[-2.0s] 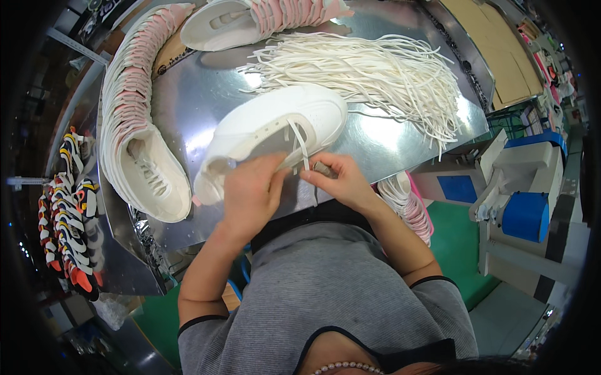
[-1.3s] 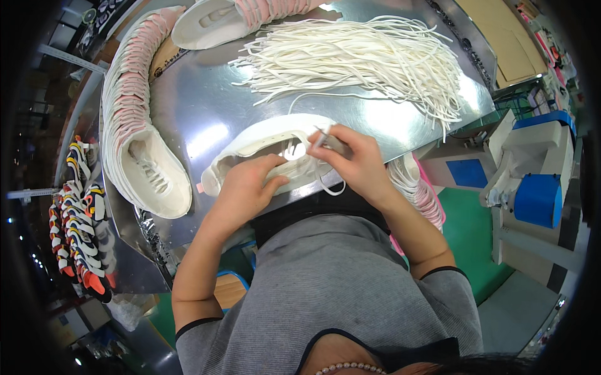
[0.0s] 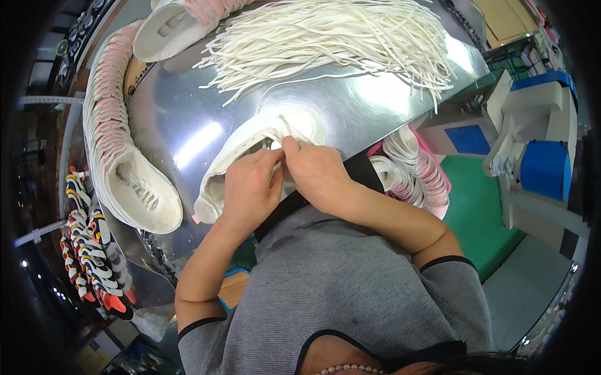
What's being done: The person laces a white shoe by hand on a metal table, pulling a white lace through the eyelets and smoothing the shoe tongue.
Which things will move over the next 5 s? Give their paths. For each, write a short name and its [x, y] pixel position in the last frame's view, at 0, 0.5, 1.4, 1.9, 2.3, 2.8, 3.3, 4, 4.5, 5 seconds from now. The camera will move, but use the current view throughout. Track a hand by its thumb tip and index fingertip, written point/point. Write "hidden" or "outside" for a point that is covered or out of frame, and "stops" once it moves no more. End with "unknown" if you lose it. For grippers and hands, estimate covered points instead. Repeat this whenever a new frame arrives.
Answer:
white shoe upper with pink heel tab: [258, 145] [230, 160] [231, 164] [257, 152] [250, 153] [246, 148] [247, 150] [254, 154] [255, 151] [259, 165]
white shoelace: [286, 131] [282, 180] [287, 180] [179, 178] [291, 155] [301, 159] [298, 168] [289, 166] [306, 172] [175, 199]
small metal lacing awl: [309, 151] [329, 115] [328, 129] [366, 118] [373, 105] [312, 124] [292, 136] hidden hidden hidden
left hand: [281, 169]/[284, 156] [259, 177]/[257, 163] [260, 169]/[262, 166] [99, 218]/[99, 220] [237, 171]/[238, 167] [249, 171]/[240, 161] [268, 146]/[265, 140] [275, 157]/[275, 152] [283, 159]/[274, 140] [94, 266]/[87, 254]
right hand: [290, 162]/[291, 150] [300, 144]/[316, 116] [301, 146]/[314, 127] [342, 120]/[356, 119] [359, 102]/[359, 99] [290, 139]/[288, 125] [281, 149]/[285, 130] [282, 152]/[289, 145] [290, 124]/[286, 118] [283, 120]/[287, 110]

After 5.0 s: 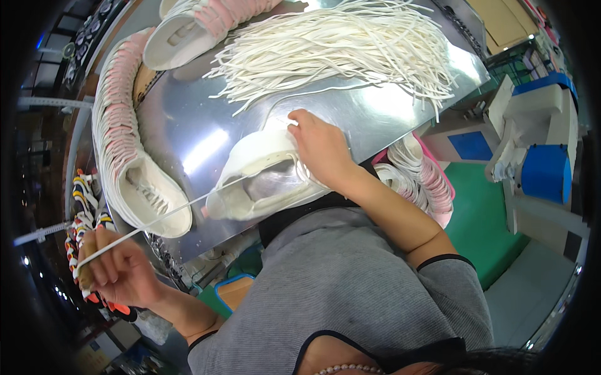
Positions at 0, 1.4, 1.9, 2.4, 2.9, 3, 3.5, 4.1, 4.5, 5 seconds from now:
white shoe upper with pink heel tab: [268, 173] [277, 164] [269, 167] [267, 167] [259, 184] [258, 184] [264, 176] [261, 174] [263, 166] [262, 151]
white shoelace: [188, 204] [294, 171] [284, 187] [289, 186] [292, 182] [291, 183] [293, 184] [288, 175] [284, 163] [288, 147]
small metal lacing awl: hidden hidden hidden hidden [294, 150] [289, 153] [297, 173] [305, 167] [311, 163] [318, 158]
left hand: [107, 265]/[100, 253] [296, 193]/[284, 188] [291, 199]/[280, 196] [295, 203]/[285, 201] [287, 190]/[257, 159] [283, 184]/[259, 163] [282, 182]/[266, 169] [269, 175]/[256, 157] [259, 187]/[246, 166] [286, 176]/[277, 169]
right hand: [290, 130]/[294, 120] [299, 187]/[303, 180] [290, 183]/[283, 174] [291, 191]/[281, 178] [280, 166]/[278, 160] [276, 164]/[276, 160] [298, 178]/[300, 169] [309, 169]/[312, 155] [311, 181]/[323, 161] [308, 165]/[314, 153]

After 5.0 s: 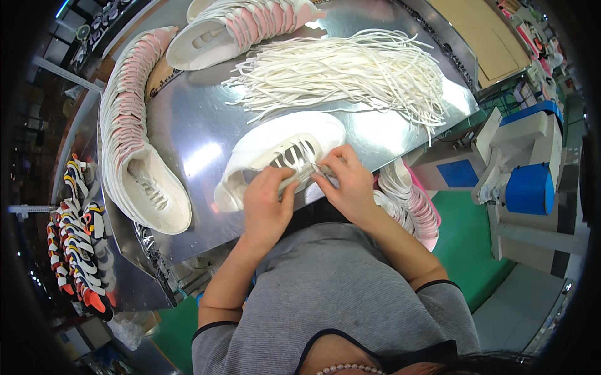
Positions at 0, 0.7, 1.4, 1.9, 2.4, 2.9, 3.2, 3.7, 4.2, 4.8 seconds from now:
white shoe upper with pink heel tab: [280, 155] [264, 130] [280, 156] [281, 158] [284, 160] [283, 168] [278, 170] [287, 177] [283, 185] [279, 184]
white shoelace: [299, 157] [287, 140] [297, 160] [301, 159] [305, 161] [307, 186] [296, 189] [308, 183] stops
small metal lacing awl: [325, 170] [328, 156] [324, 151] [320, 155] [323, 182] [353, 181] [394, 140] [473, 47] [319, 158] [308, 159]
left hand: [294, 183]/[287, 175] [276, 167]/[271, 163] [291, 184]/[287, 167] [301, 182]/[289, 173] [303, 182]/[292, 177] [297, 197]/[294, 192] [287, 198]/[287, 193] [297, 206]/[297, 200] [280, 179]/[266, 159] [294, 181]/[275, 162]
right hand: [315, 176]/[321, 165] [306, 163]/[309, 162] [311, 158]/[311, 149] [308, 159]/[308, 149] [324, 186]/[329, 183] [345, 182]/[347, 170] [305, 189]/[296, 175] [454, 44]/[453, 29] [307, 183]/[304, 179] [299, 169]/[298, 161]

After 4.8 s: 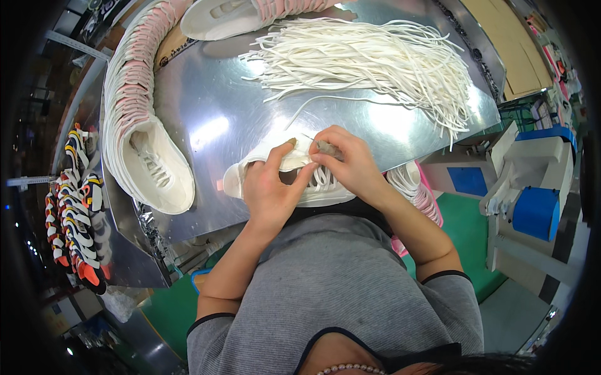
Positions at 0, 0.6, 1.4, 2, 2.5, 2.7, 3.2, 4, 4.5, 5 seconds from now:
white shoe upper with pink heel tab: [291, 171] [296, 160] [294, 157] [299, 165] [299, 163] [306, 152] [299, 150] [296, 150] [293, 146] [290, 149]
white shoelace: [319, 175] [299, 173] [309, 160] [305, 170] [307, 166] [308, 167] [312, 157] [311, 147] [308, 144] [302, 147]
small metal lacing awl: [325, 147] [328, 149] [332, 152] [309, 161] [324, 164] [324, 243] [334, 182] [331, 165] [325, 170] [311, 174]
left hand: [307, 169]/[289, 147] [291, 166]/[288, 144] [296, 156]/[265, 125] [304, 168]/[287, 124] [300, 157]/[286, 127] [296, 136]/[287, 119] [296, 190]/[284, 157] [297, 181]/[291, 165] [303, 170]/[291, 161] [302, 183]/[301, 167]
right hand: [315, 157]/[314, 148] [311, 178]/[313, 167] [324, 157]/[326, 144] [318, 170]/[309, 158] [317, 169]/[311, 160] [308, 240]/[301, 240] [321, 186]/[322, 176] [310, 169]/[313, 168] [322, 174]/[326, 168] [311, 177]/[319, 175]

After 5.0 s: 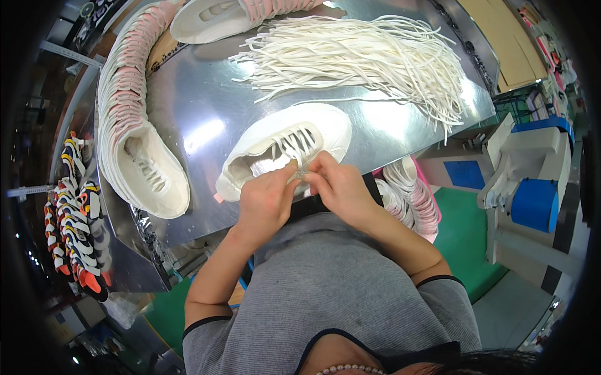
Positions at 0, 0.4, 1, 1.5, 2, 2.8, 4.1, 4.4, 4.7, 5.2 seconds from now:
white shoe upper with pink heel tab: [284, 148] [293, 151] [301, 183] [303, 179] [277, 193] [150, 198] [165, 197] stops
white shoelace: [296, 146] [305, 152] [312, 187] [317, 184] [297, 164] [152, 205] [162, 192] stops
small metal lacing awl: [305, 172] [309, 165] [316, 152] [328, 140] [287, 127] [292, 128] [355, 194] [310, 136] [326, 135] [325, 153]
white shoe upper with pink heel tab: [211, 20] [211, 20] [211, 20] [211, 20] [211, 20] [211, 20] [211, 20] [253, 156] [264, 148] [276, 142]
white shoelace: [336, 99] [336, 99] [336, 99] [336, 99] [336, 99] [322, 100] [391, 269] [368, 195] [315, 140] [313, 155]
left hand: [297, 182]/[296, 166] [298, 193]/[301, 177] [284, 206]/[300, 196] [274, 210]/[285, 199] [243, 211]/[260, 189] [176, 162]/[151, 151] [319, 174]/[316, 154] [244, 148]/[236, 150] [279, 131]/[295, 145] [289, 142]/[300, 137]
right hand: [306, 176]/[314, 174] [305, 186]/[314, 175] [308, 158]/[311, 144] [317, 144]/[320, 133] [282, 137]/[277, 133] [288, 136]/[287, 129] [348, 215]/[343, 220] [296, 143]/[294, 144] [311, 135]/[306, 138] [309, 158]/[309, 161]

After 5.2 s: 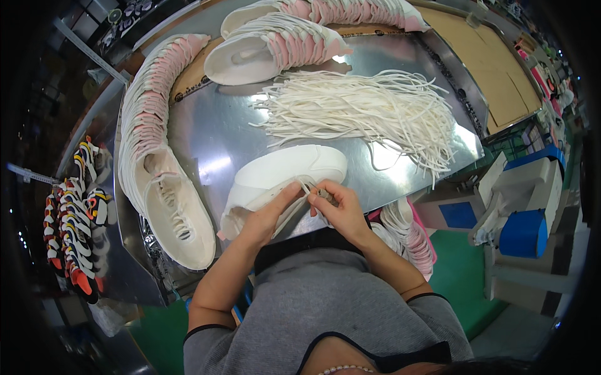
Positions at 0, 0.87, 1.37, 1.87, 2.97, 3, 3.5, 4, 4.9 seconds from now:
small metal lacing awl: [324, 195] [338, 180] [346, 172] [329, 197] [329, 169] [326, 170] [323, 198] [338, 190] [365, 176]
white shoe upper with pink heel tab: [282, 183] [273, 217] [279, 194] [282, 180] [277, 183] [275, 184] [278, 187] [286, 186] [295, 181]
white shoelace: [313, 195] [310, 213] [303, 213] [306, 182] [317, 170] [317, 172] [310, 185] [314, 198] [327, 212]
left hand: [294, 184]/[304, 180] [306, 202]/[306, 184] [290, 200]/[289, 190] [292, 206]/[293, 196] [314, 191]/[306, 191] [314, 190]/[306, 191] [308, 190]/[299, 191] [303, 209]/[303, 204] [300, 196]/[300, 191]
right hand: [310, 198]/[310, 201] [315, 199]/[321, 194] [325, 184]/[334, 163] [317, 200]/[321, 196] [319, 170]/[322, 171] [322, 170]/[324, 170] [328, 199]/[333, 199] [337, 218]/[344, 207] [336, 189]/[355, 170]

